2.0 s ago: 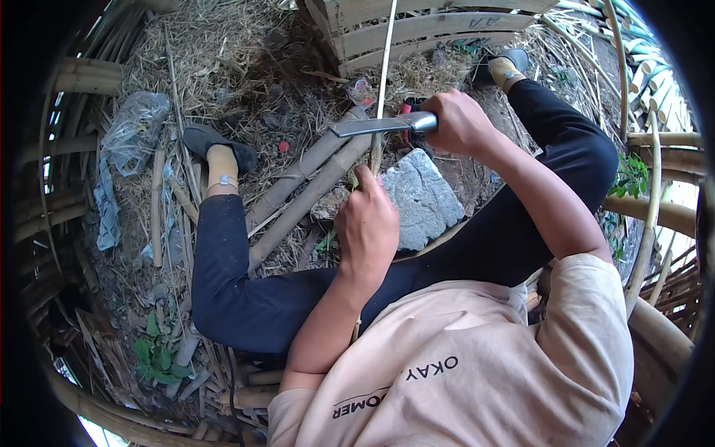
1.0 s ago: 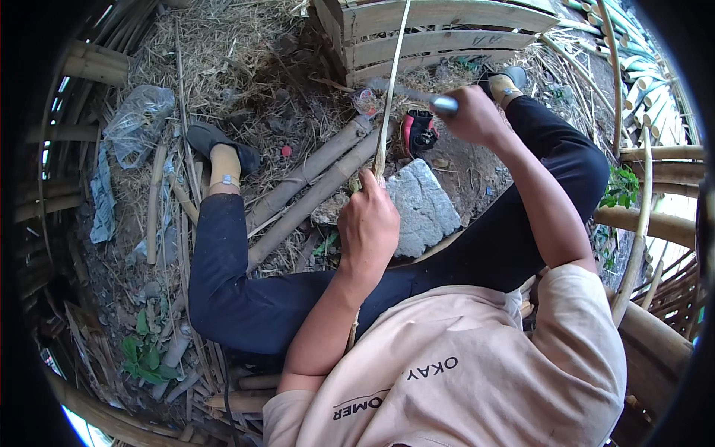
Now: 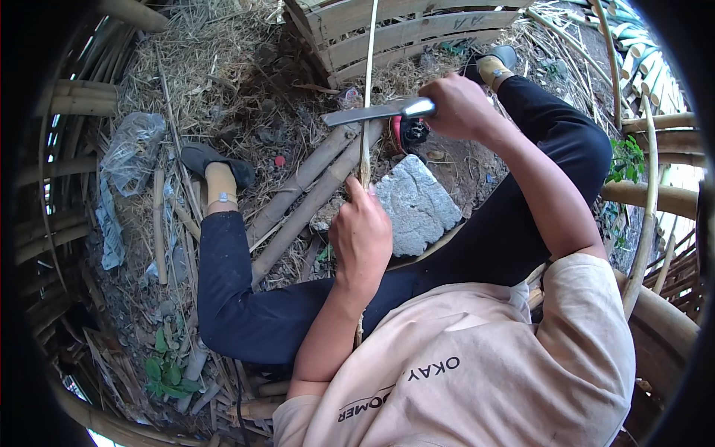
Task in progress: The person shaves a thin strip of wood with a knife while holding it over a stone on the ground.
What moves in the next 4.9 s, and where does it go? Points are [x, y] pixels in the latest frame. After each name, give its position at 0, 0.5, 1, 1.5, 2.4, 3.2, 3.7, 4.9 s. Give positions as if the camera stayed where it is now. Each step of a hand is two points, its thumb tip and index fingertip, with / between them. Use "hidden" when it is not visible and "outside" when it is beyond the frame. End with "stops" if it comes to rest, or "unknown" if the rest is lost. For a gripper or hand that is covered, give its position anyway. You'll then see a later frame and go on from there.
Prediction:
steel knife with metal handle: [393, 110] [430, 41] [385, 99] [376, 126] [395, 72] [401, 72] [390, 106] [404, 42]
right hand: [431, 115]/[426, 106] [452, 59]/[457, 56] [405, 110]/[414, 107] [409, 144]/[418, 133] [430, 81]/[429, 79] [434, 81]/[434, 77] [426, 96]/[423, 88] [440, 63]/[442, 56]

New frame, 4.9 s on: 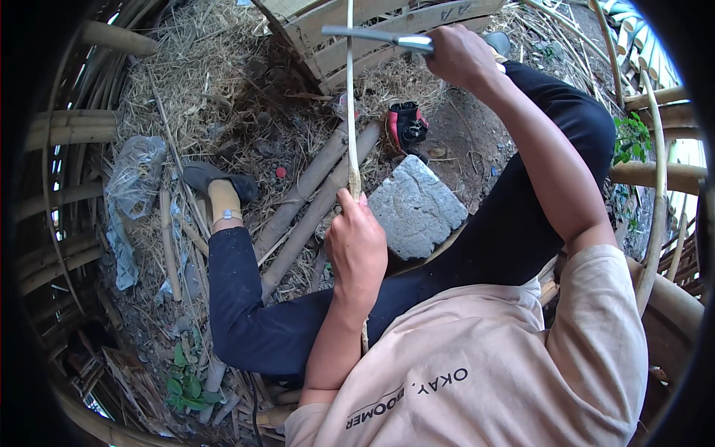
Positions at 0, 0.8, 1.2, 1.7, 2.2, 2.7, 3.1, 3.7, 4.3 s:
steel knife with metal handle: [393, 39] [379, 100] [372, 140] [372, 152] [373, 123] [375, 143] [370, 144] [408, 54] [375, 118]
long thin bamboo strip: [354, 172] [358, 171] [349, 172] [336, 176] [341, 169] [350, 168] [347, 173] [345, 171] [341, 173]
left hand: [361, 198]/[350, 196] [367, 197]/[356, 199] [357, 195]/[347, 198] [346, 193]/[337, 192] [350, 196]/[342, 197] stops
right hand: [433, 58]/[434, 50] [415, 102]/[413, 96] [411, 137]/[416, 129] [411, 145]/[412, 140] [412, 124]/[410, 120] [402, 150]/[406, 144] [410, 141]/[405, 135] [435, 65]/[438, 61] [413, 117]/[414, 116]

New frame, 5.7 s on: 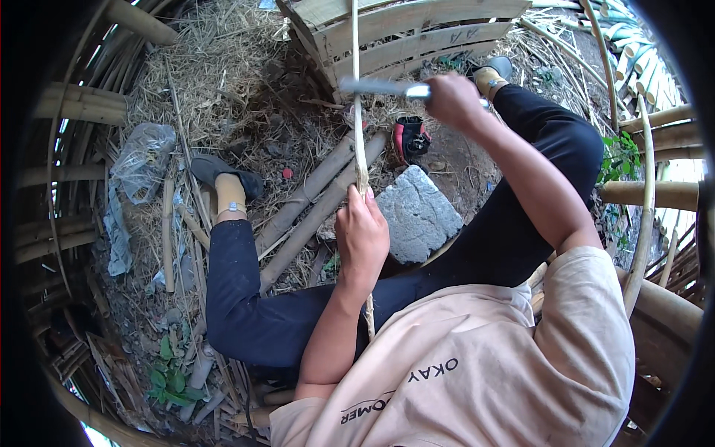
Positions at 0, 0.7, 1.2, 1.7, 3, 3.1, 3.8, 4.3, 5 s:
steel knife with metal handle: [402, 89] [381, 148] [399, 94] [382, 155] [379, 153] [381, 153] [381, 138] [393, 125] [383, 135]
left hand: [371, 190]/[365, 197] [367, 188]/[364, 197] [371, 185]/[374, 193] [367, 183]/[372, 189] [370, 182]/[373, 190] [371, 182]/[372, 191] [366, 182]/[369, 196] [375, 184]/[373, 196] [371, 180]/[379, 191]
right hand: [431, 100]/[428, 95] [415, 145]/[413, 137] [420, 109]/[418, 104] [417, 152]/[414, 146] [411, 147]/[407, 143] [412, 148]/[408, 144] [413, 137]/[409, 131] [421, 120]/[420, 116] [414, 132]/[412, 126]

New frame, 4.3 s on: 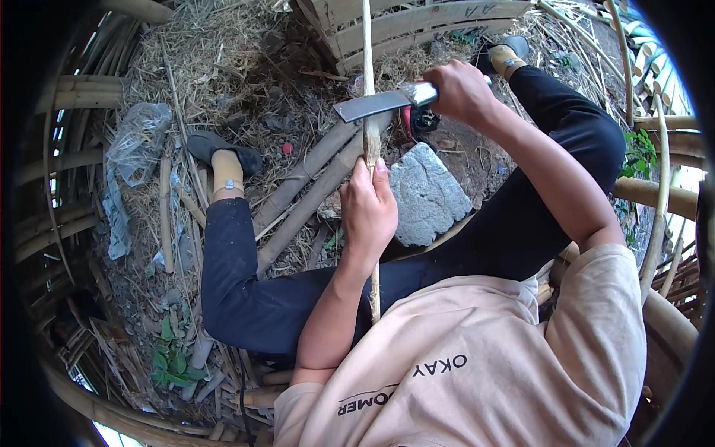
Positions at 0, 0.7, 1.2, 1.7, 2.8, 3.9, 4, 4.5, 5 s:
steel knife with metal handle: [402, 98] [392, 109] [395, 104] [408, 64] [412, 70] [421, 52] [403, 81] [396, 97] [394, 106]
right hand: [433, 95]/[432, 91] [425, 107]/[423, 101] [428, 109]/[431, 102] [446, 72]/[447, 69] [437, 82]/[433, 74] [448, 67]/[439, 54] [431, 89]/[423, 78] [430, 91]/[430, 87] [430, 105]/[424, 100]

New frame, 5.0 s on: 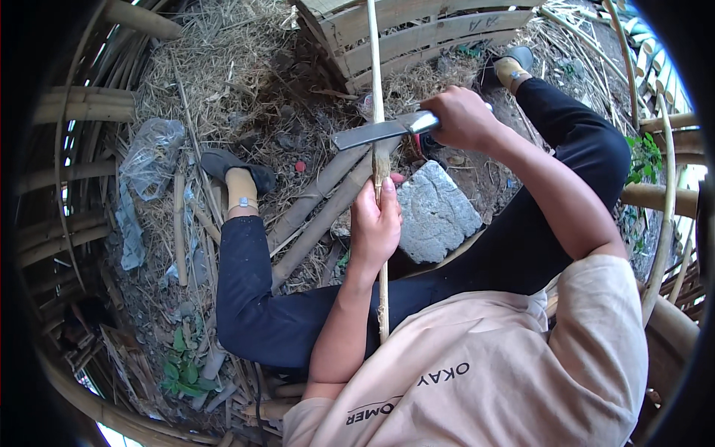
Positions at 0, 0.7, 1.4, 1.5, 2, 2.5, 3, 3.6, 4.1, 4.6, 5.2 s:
steel knife with metal handle: [402, 126] [442, 53] [408, 115] [411, 99] [397, 145] [407, 100] [408, 95] [403, 136] [412, 92] [403, 136] [418, 79]
left hand: [389, 179]/[402, 183] [395, 185]/[399, 185] [388, 191]/[382, 197] [384, 192]/[378, 196] [386, 185]/[388, 191] [392, 188]/[398, 195] [384, 176]/[390, 181] [384, 178]/[392, 191] [373, 172]/[389, 182] [359, 173]/[384, 183] [364, 174]/[387, 186]
right hand: [437, 124]/[431, 119] [470, 72]/[465, 63] [449, 116]/[447, 108] [452, 97]/[451, 90] [438, 143]/[435, 134] [450, 95]/[452, 91] [430, 106]/[434, 98] [437, 136]/[438, 128] [442, 102]/[439, 96] [438, 135]/[433, 127] [450, 89]/[447, 83]

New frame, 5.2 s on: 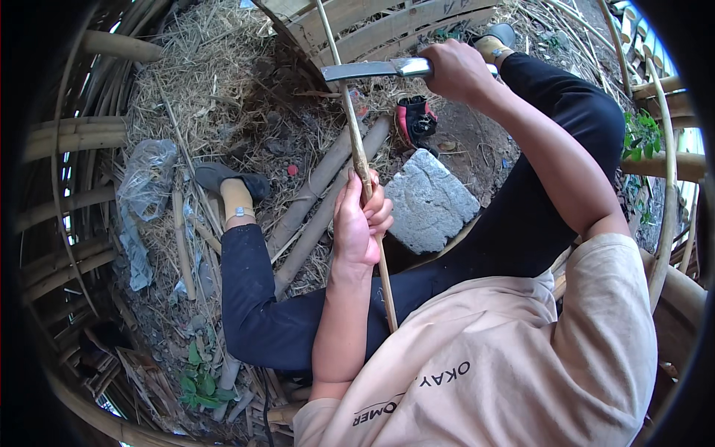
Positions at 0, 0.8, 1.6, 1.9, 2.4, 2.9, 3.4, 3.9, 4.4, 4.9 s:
steel knife with metal handle: [395, 68] [382, 137] [387, 136] [409, 44] [382, 131] [419, 44] [383, 138] [410, 51] [382, 118] [384, 141]
right hand: [429, 73]/[426, 68] [413, 133]/[419, 128] [422, 128]/[421, 118] [441, 62]/[442, 57] [419, 129]/[416, 122] [424, 62]/[437, 65] [416, 133]/[413, 127] [437, 65]/[433, 60] [418, 112]/[414, 108] [420, 132]/[416, 127]

